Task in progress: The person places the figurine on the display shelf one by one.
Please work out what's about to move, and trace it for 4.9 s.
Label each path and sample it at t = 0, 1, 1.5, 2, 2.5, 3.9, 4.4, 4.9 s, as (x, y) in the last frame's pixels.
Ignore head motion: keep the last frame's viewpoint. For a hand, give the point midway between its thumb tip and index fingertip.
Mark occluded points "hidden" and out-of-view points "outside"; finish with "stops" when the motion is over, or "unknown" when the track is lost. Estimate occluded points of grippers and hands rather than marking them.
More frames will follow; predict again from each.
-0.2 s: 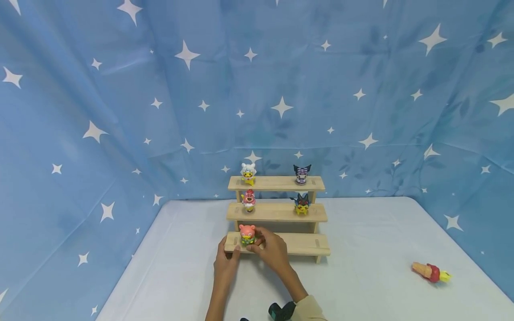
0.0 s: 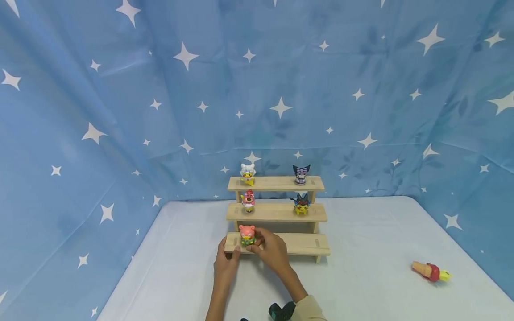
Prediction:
yellow-green alien figurine in red rocket: (432, 273) (432, 273) (432, 273) (432, 273) (432, 273) (432, 273) (427, 269) (423, 266)
right hand: (253, 239) (252, 239) (255, 240) (263, 242) (275, 246) (448, 271) (436, 269) (427, 261)

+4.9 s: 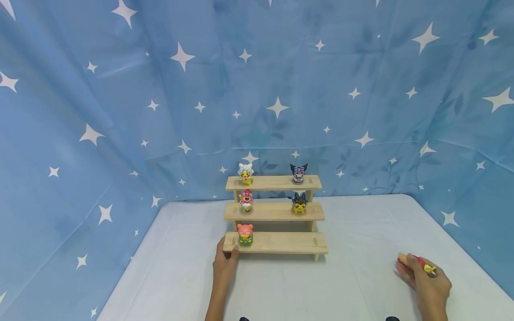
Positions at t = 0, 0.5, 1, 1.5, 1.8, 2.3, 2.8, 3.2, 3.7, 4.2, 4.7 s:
yellow-green alien figurine in red rocket: (420, 263) (410, 259) (381, 252) (367, 249) (362, 246) (354, 243) (338, 235) (314, 231) (300, 233) stops
right hand: (424, 259) (412, 246) (386, 242) (369, 244) (366, 239) (358, 236) (340, 232) (317, 231) (305, 235) (303, 235) (305, 239)

